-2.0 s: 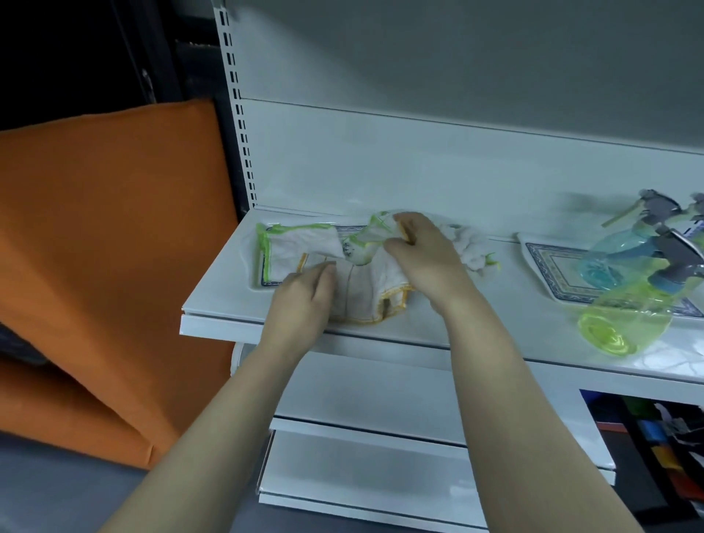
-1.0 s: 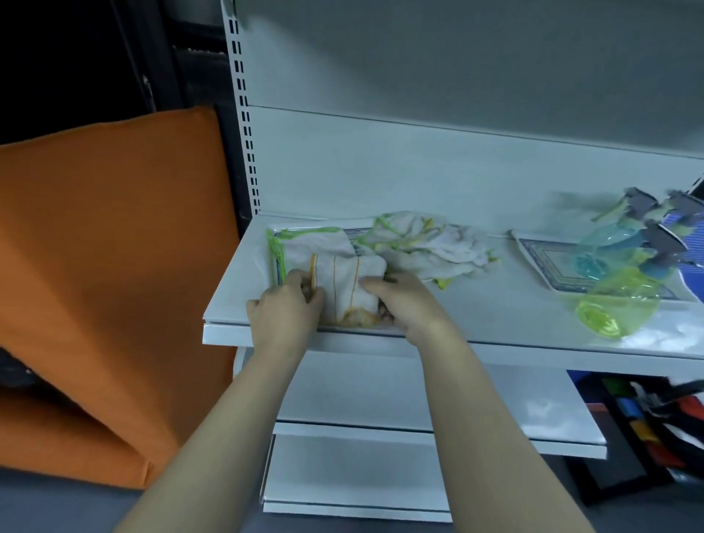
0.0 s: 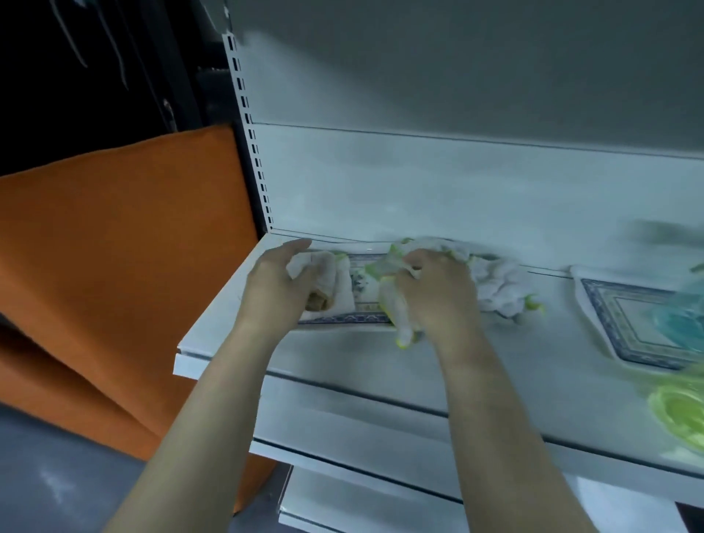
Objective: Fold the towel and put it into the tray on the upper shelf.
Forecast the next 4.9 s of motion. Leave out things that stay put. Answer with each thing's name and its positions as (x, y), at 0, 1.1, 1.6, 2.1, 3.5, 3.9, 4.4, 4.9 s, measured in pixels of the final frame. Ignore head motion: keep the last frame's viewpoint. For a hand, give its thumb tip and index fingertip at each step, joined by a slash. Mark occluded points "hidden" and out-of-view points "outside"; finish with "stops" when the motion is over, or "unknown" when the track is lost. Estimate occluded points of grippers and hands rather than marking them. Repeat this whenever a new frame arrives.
orange-edged white towel: (316, 280) (245, 272) stops
white towel with thin yellow edge: (497, 286) (468, 261) (408, 253) (429, 265) (383, 327) (382, 318) (389, 310) (372, 308)
greyish towel with bright yellow edge: (398, 313) (406, 338) stops
left hand: (307, 261)/(306, 234) (477, 200)/(498, 198) (444, 122)/(456, 129) (345, 256)/(325, 269) (283, 328)/(295, 335) (291, 279)/(309, 259) (306, 293)/(319, 269) (293, 307)/(295, 286)
right hand: (407, 267)/(405, 258) (500, 197)/(477, 199) (447, 94)/(439, 105) (505, 77)/(497, 114) (484, 343)/(485, 368) (468, 302)/(463, 320) (473, 313)/(474, 339) (458, 311)/(466, 337)

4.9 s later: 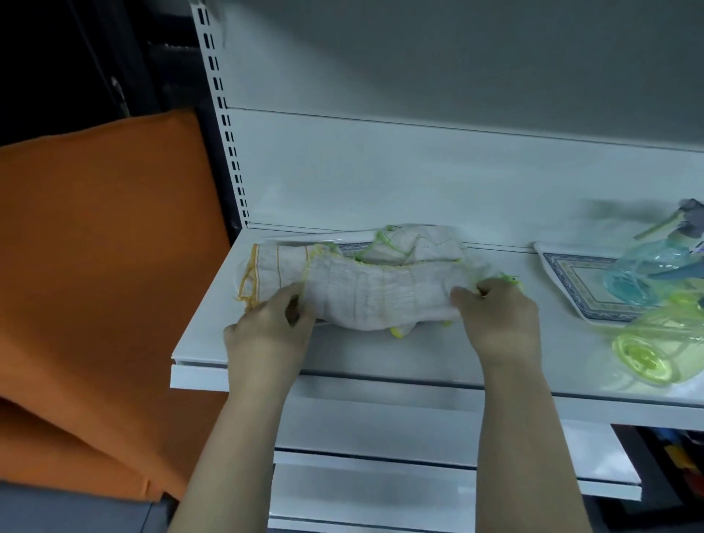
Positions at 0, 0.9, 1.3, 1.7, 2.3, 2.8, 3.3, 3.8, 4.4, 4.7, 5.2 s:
white towel with thin yellow edge: (380, 293) (337, 288) (336, 283) (304, 237) (316, 265) stops
greyish towel with bright yellow edge: (403, 329) (403, 329) (403, 329) (403, 329) (406, 298) (435, 252) (459, 219) (423, 249) (444, 257) (438, 279) (398, 274)
left hand: (303, 300)/(299, 279) (320, 288)/(298, 276) (313, 277)/(319, 265) (279, 256)/(251, 224) (410, 298)/(389, 241) (447, 284)/(420, 232) (434, 205)/(420, 165) (426, 185)/(438, 188) (480, 176)/(465, 214) (459, 199)/(469, 194) (395, 184)/(402, 193)
right hand: (462, 289)/(474, 311) (376, 295)/(378, 307) (368, 287)/(372, 300) (342, 237)/(347, 209) (437, 313)/(417, 287) (502, 240)/(485, 230) (520, 123)/(521, 158) (475, 165)/(475, 166) (549, 161)/(522, 204) (554, 145)/(491, 178) (454, 230)/(444, 237)

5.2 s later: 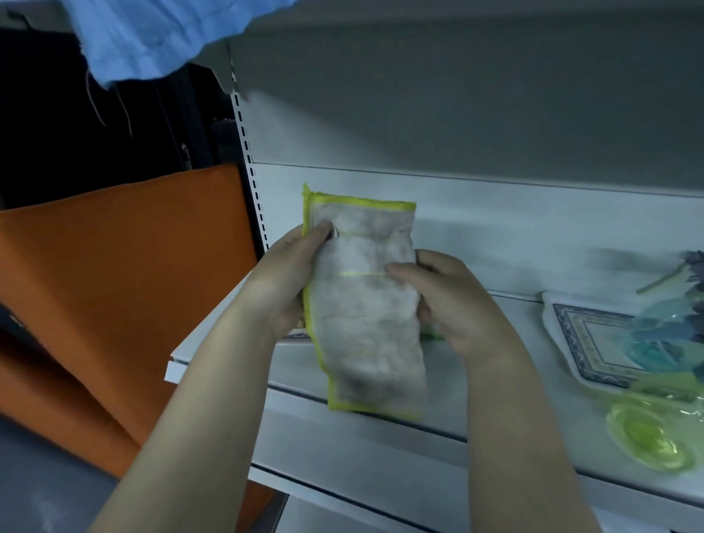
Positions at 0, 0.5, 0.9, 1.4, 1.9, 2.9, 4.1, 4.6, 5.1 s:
greyish towel with bright yellow edge: (365, 306) (372, 223) (352, 339) (357, 318) (373, 322) (312, 283) (385, 291) (348, 285) (348, 285)
green-edged white towel: (428, 300) (428, 300) (428, 300) (428, 300) (428, 300) (409, 297) (467, 257) (440, 266) (377, 306)
left hand: (332, 222)/(348, 231) (347, 202)/(359, 194) (346, 373)/(343, 380) (330, 303)/(326, 259) (348, 346)/(368, 336) (308, 287)/(304, 272) (357, 290)/(355, 270) (397, 281)/(408, 268) (375, 236)/(363, 257)
right hand: (389, 265)/(381, 271) (416, 158)/(427, 175) (386, 383)/(383, 374) (401, 328)/(406, 340) (406, 333)/(416, 353) (392, 293)/(433, 285) (500, 230)/(513, 215) (452, 226)/(457, 223) (416, 236)/(420, 209)

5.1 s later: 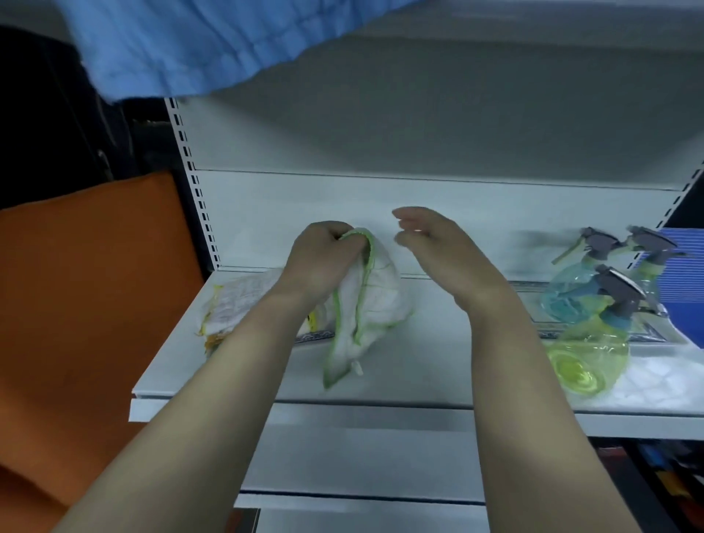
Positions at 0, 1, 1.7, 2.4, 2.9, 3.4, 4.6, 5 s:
green-edged white towel: (365, 302) (360, 307) (367, 213) (353, 341) (361, 331) (352, 328) (312, 321) (316, 322)
left hand: (359, 237)/(348, 258) (320, 221)/(320, 229) (287, 176)/(304, 163) (280, 364)/(286, 382) (285, 283)/(281, 253) (287, 333)/(276, 323) (279, 306)/(282, 307) (296, 312)/(291, 318)
right hand: (394, 234)/(391, 209) (474, 252)/(442, 240) (473, 168)/(464, 167) (454, 375)/(441, 384) (432, 310)/(451, 298) (423, 336)/(425, 340) (339, 295)/(336, 299) (344, 339)/(354, 355)

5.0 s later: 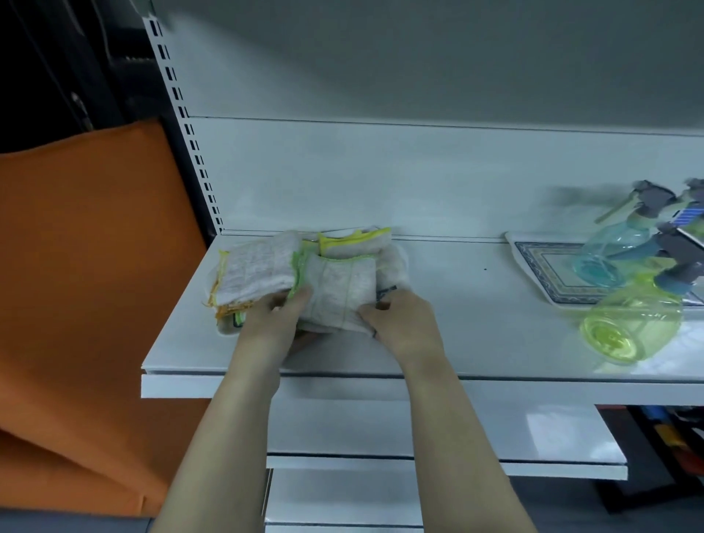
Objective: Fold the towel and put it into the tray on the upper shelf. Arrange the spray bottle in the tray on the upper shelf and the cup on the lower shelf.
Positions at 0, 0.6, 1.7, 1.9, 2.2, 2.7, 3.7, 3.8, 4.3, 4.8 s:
green-edged white towel: (337, 290) (350, 293) (352, 242) (339, 219) (352, 253) (457, 254) stops
white tray with blue pattern: (320, 299) (320, 299) (320, 299) (320, 299) (319, 301) (354, 291) (415, 285) stops
left hand: (316, 280)/(309, 286) (318, 287)/(325, 299) (222, 277)/(212, 269) (218, 277)/(206, 267) (218, 271)/(203, 267) (272, 253)/(251, 246) (355, 257)/(345, 231) (388, 268)/(383, 237) (613, 331)/(578, 279) (688, 314)/(610, 258)
right hand: (367, 308)/(378, 325) (373, 294)/(369, 299) (381, 223)/(373, 218) (372, 208)/(361, 204) (384, 247)/(391, 238) (431, 263)/(436, 264) (520, 296)/(525, 282) (530, 303)/(535, 286) outside/(687, 362) outside

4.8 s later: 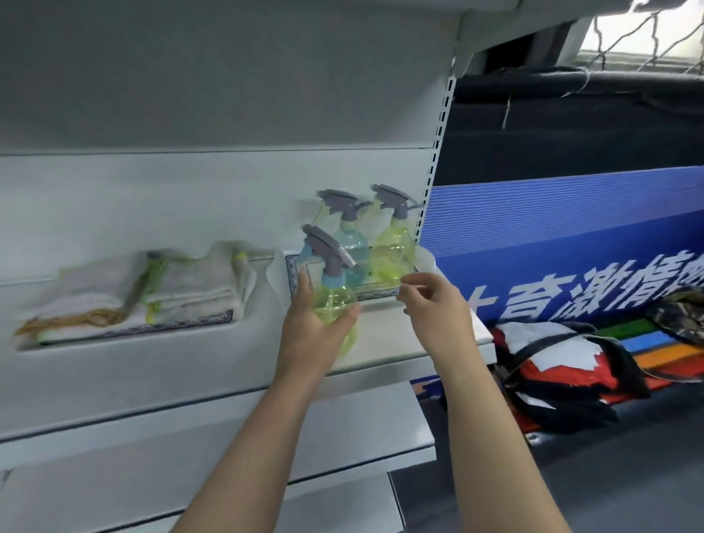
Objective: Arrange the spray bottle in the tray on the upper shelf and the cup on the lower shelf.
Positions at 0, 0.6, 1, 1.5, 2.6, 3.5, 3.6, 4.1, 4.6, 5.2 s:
yellow spray bottle with blue trigger: (332, 297) (298, 274) (297, 241) (310, 239) (313, 243) (313, 244) (312, 242) (313, 238) (314, 236) (319, 240)
blue spray bottle: (349, 244) (349, 244) (349, 244) (349, 244) (362, 236) (368, 234) stops
yellow spray bottle with yellow trigger: (393, 247) (397, 241) (396, 237) (404, 236) (405, 238) (411, 232) (411, 228) (411, 225) (418, 218) (418, 218)
left hand: (358, 302)/(306, 261) (327, 266)/(308, 259) (326, 230)/(299, 225) (336, 231)/(311, 227) (337, 252)/(298, 225) (334, 252)/(292, 225) (333, 254)/(291, 226) (335, 249)/(293, 221) (328, 252)/(294, 223) (324, 275)/(281, 260)
right hand: (408, 285)/(398, 278) (395, 235)/(418, 218) (370, 244)/(411, 219) (384, 245)/(410, 221) (367, 202)/(349, 198) (406, 200)/(403, 197) (405, 194)/(404, 195) (403, 186)/(401, 195) (371, 166)/(371, 154) (386, 246)/(380, 241)

